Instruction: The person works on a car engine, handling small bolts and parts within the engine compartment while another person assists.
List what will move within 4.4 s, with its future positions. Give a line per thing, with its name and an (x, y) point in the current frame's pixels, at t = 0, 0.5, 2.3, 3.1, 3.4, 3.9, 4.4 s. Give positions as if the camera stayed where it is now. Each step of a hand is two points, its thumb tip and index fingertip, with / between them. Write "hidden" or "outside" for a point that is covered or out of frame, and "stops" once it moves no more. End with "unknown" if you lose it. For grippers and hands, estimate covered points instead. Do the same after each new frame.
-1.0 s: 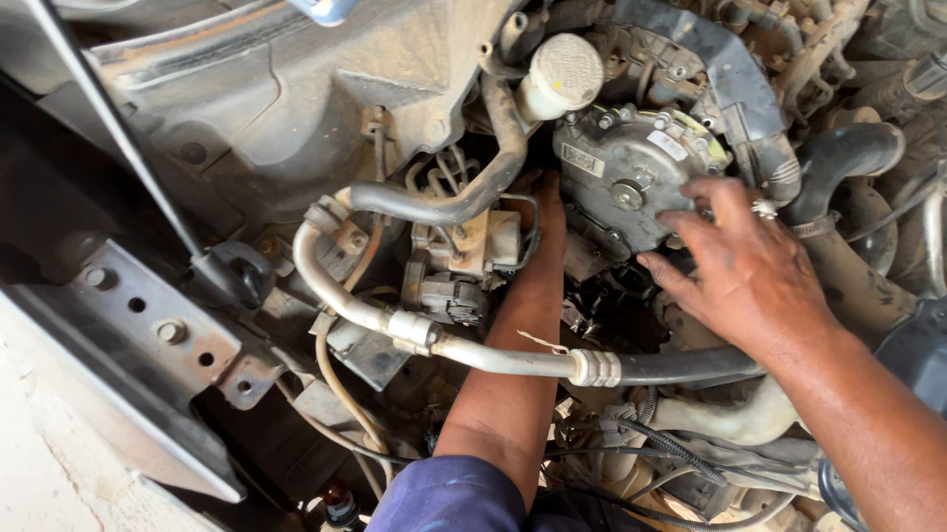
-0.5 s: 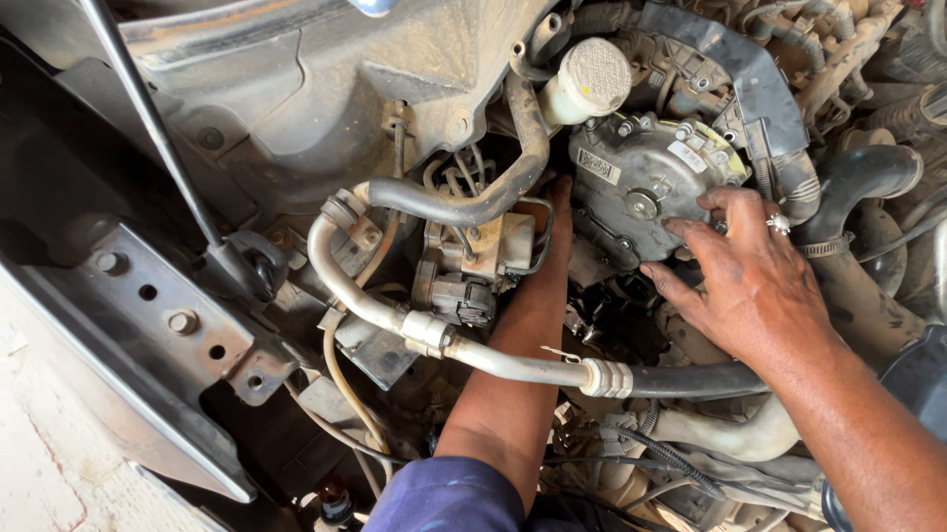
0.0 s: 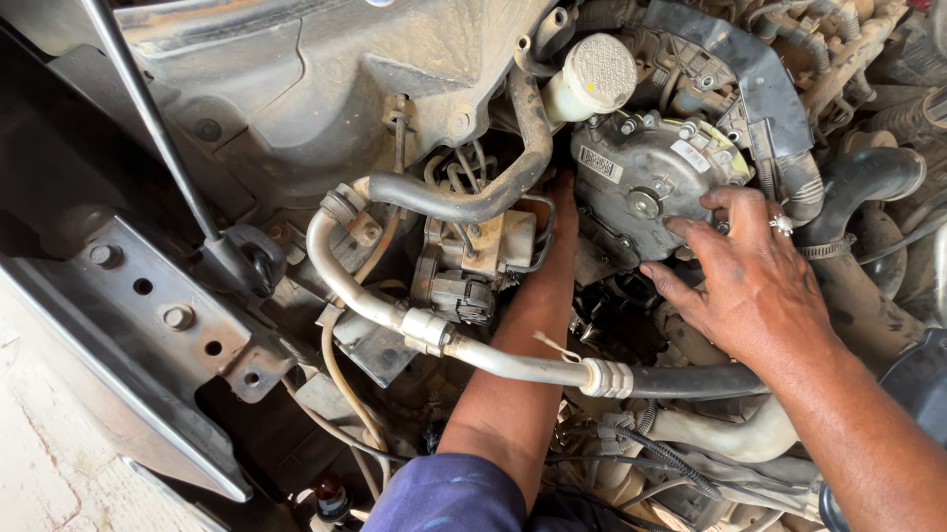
left hand: (566, 172)/(542, 163) (566, 177)/(539, 167) (426, 249)/(415, 241) (439, 246)/(430, 239) (494, 244)/(484, 236) (556, 190)/(546, 182) (560, 185)/(550, 177)

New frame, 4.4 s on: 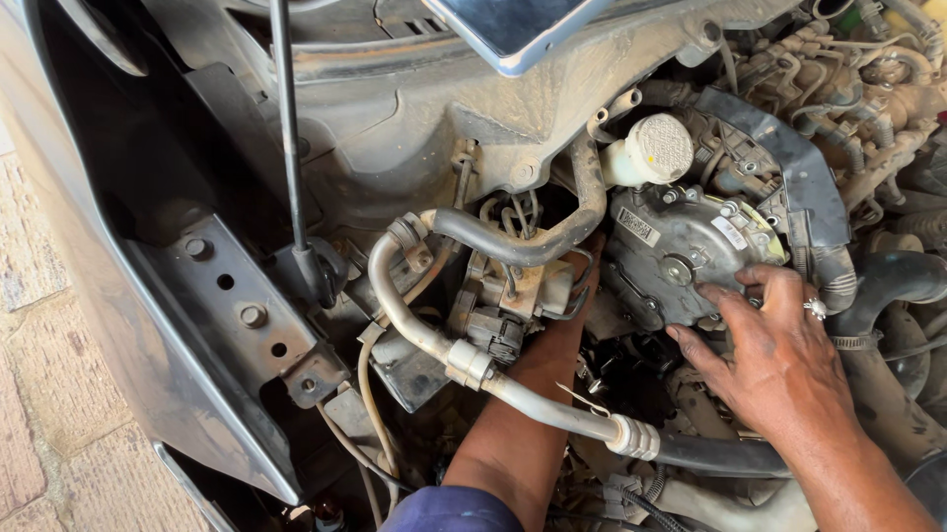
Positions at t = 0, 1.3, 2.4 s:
left hand: (585, 239)/(574, 230) (551, 252)/(543, 247) unknown
right hand: (676, 340)/(713, 292) (668, 340)/(702, 292) (720, 375)/(749, 341)

